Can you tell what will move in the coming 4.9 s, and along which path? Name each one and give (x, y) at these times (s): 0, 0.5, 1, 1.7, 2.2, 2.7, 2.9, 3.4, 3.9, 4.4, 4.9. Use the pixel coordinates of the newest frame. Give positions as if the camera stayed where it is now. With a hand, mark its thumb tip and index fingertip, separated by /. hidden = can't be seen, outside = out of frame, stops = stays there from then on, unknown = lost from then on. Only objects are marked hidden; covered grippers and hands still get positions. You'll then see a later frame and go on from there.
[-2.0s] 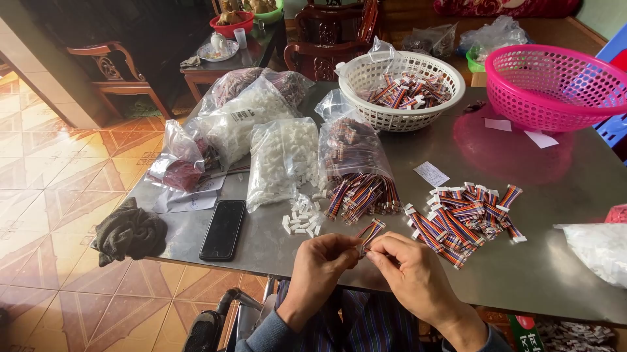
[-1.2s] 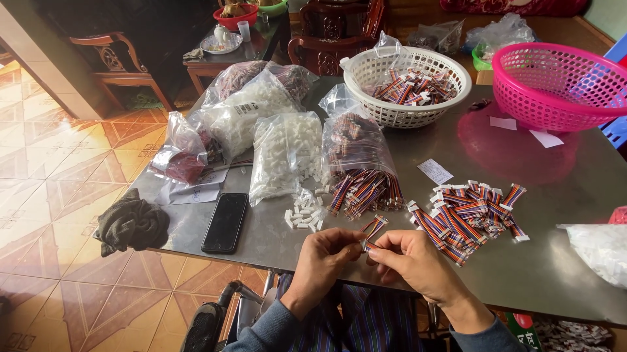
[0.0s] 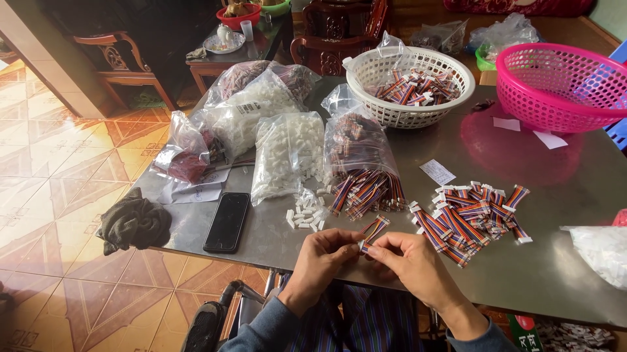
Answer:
multicolored ribbon cable: (374, 253) (374, 253) (369, 251) (373, 263) (375, 271) (369, 262) (375, 269) (371, 265) (375, 269) (368, 270) (401, 249)
left hand: (358, 246)/(364, 237) (361, 246)/(367, 241) (354, 243)/(365, 236) (357, 239)/(355, 251) (357, 234)/(352, 251) (353, 234)/(351, 249) (355, 232)/(349, 251) (358, 234)/(353, 249) (357, 234)/(351, 250) (356, 234)/(349, 251) (357, 237)/(352, 241)
right hand: (366, 250)/(366, 261) (368, 248)/(366, 259) (366, 250)/(375, 260) (360, 248)/(356, 260) (360, 252)/(365, 268) (353, 249)/(353, 258) (356, 253)/(358, 258) (354, 249)/(352, 258) (359, 246)/(360, 261) (360, 266)/(363, 280) (396, 242)/(395, 255)

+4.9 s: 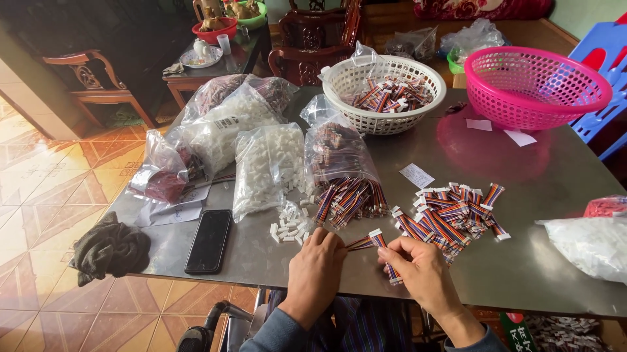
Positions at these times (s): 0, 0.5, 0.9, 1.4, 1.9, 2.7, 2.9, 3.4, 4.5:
multicolored ribbon cable: (386, 257) (391, 256) (414, 239) (419, 235) stops
multicolored ribbon cable: (357, 245) (346, 251) (356, 260) (364, 249) (357, 253) (362, 260) (363, 259) (355, 256) (360, 268)
left hand: (342, 248)/(338, 252) (330, 249)/(330, 249) (330, 255)/(340, 251) (360, 268)/(358, 275) (355, 269)/(357, 274) (364, 284)/(363, 293) (362, 277)/(365, 282) (355, 277)/(360, 281) (358, 291)/(356, 305)
right hand: (380, 250)/(380, 263) (387, 249)/(390, 267) (391, 241)/(399, 224) (357, 265)/(361, 268) (349, 270)/(345, 267) (351, 262)/(370, 273) (357, 256)/(368, 269) (348, 267)/(355, 272) (357, 260)/(358, 263)

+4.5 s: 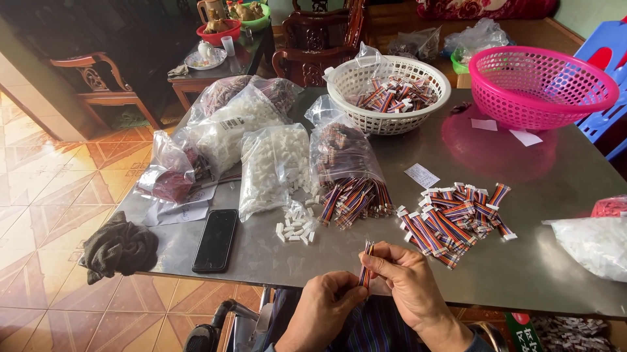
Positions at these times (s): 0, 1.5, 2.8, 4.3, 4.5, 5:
multicolored ribbon cable: (366, 267) (368, 279) (369, 279) (373, 271) (372, 266) (373, 275)
left hand: (365, 290)/(362, 303) (368, 264)/(357, 270) (365, 257)/(364, 261) (377, 284)/(367, 283) (371, 280)/(369, 290) (360, 270)/(361, 269)
right hand: (363, 259)/(364, 261) (357, 268)/(366, 284) (359, 265)/(365, 281) (367, 260)/(373, 271) (368, 256)/(374, 268) (363, 260)/(373, 275)

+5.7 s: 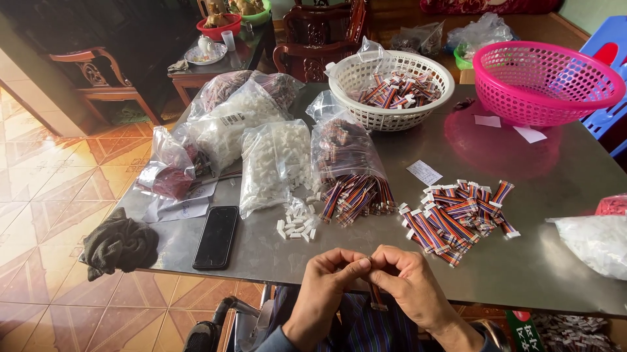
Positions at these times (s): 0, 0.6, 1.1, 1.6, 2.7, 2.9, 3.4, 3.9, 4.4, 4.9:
multicolored ribbon cable: (374, 286) (359, 263) (378, 254) (381, 254) (379, 262) (381, 263) (383, 265) (381, 262) stops
small white plastic connector: hidden hidden hidden (352, 247) (361, 256) (362, 257) (364, 259) (364, 256) stops
left hand: (370, 262)/(368, 265) (353, 255)/(351, 262) (317, 231)/(313, 232) (359, 252)/(354, 248) (359, 252)/(364, 248) (359, 254)/(364, 249) (361, 256)/(365, 252) (363, 260)/(365, 251) (358, 257)/(361, 250) (356, 255)/(361, 248)
right hand: (364, 270)/(375, 283) (355, 265)/(357, 278) (371, 251)/(379, 269) (375, 252)/(382, 268) (370, 261)/(373, 275) (369, 261)/(370, 277) (372, 263)/(374, 276) (374, 261)/(377, 274) (367, 257)/(375, 276) (368, 257)/(368, 267)

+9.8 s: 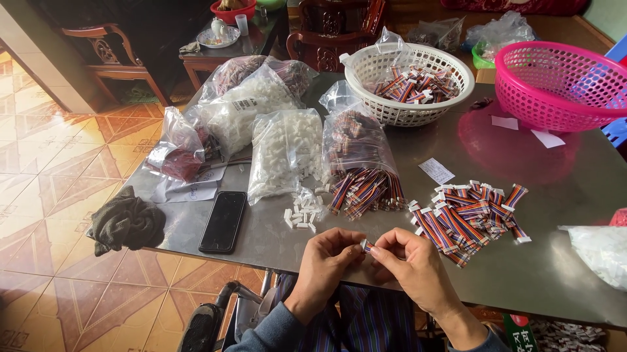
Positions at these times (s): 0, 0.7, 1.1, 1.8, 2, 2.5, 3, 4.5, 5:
multicolored ribbon cable: (381, 253) (378, 253) (374, 255) (374, 259) (374, 259) (375, 259) (381, 268) (384, 276) (380, 271)
right hand: (371, 249)/(373, 257) (371, 248)/(370, 257) (363, 252)/(364, 259) (362, 254)/(369, 263) (363, 253)/(369, 265) (364, 252)/(371, 266) (367, 253)/(371, 261) stops

